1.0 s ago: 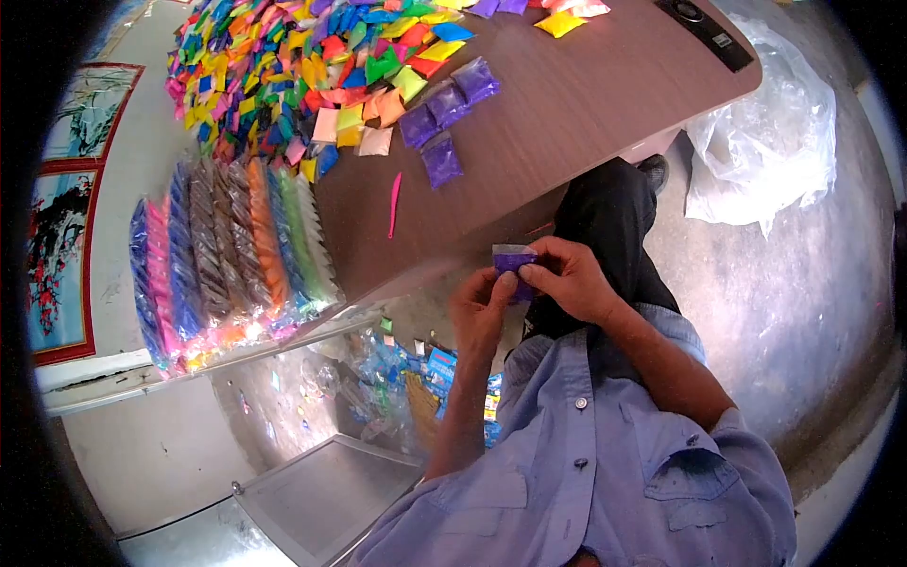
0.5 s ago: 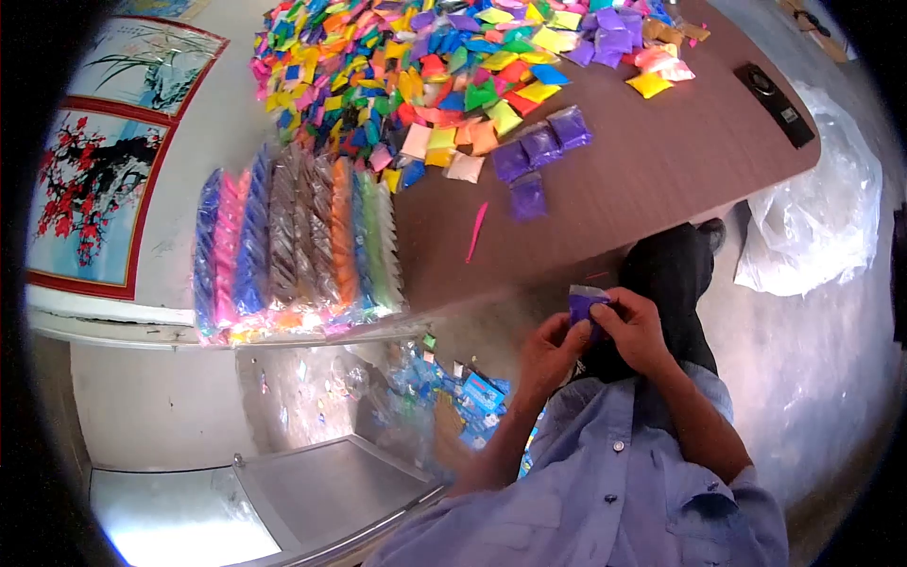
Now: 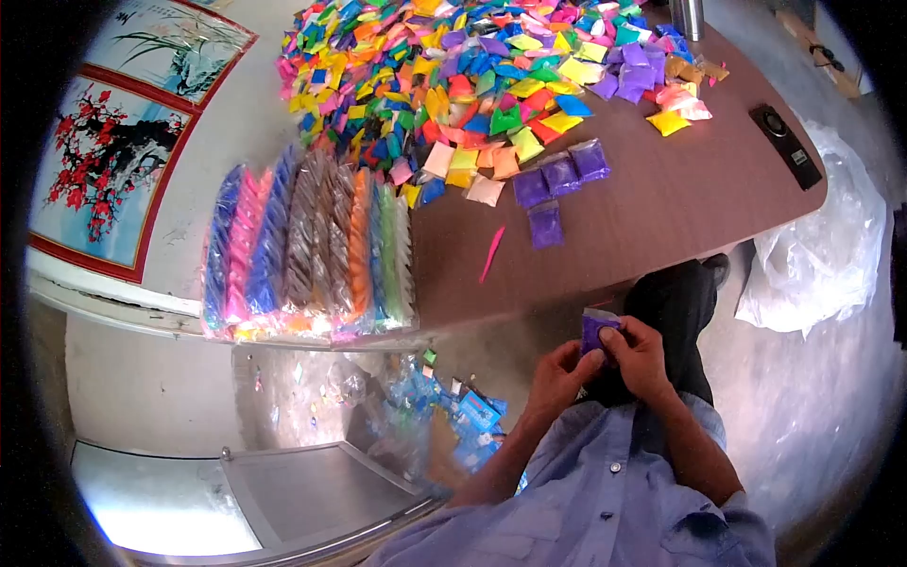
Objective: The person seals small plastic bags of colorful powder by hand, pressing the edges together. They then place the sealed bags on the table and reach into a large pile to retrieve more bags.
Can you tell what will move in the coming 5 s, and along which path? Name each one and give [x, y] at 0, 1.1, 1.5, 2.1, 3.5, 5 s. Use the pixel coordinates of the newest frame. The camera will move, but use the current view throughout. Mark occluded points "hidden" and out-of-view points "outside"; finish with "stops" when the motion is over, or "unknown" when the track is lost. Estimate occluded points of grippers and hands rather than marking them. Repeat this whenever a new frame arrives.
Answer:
small purple plastic packet: [599, 333] [594, 343] [594, 354] [588, 348] [591, 326] [594, 357]

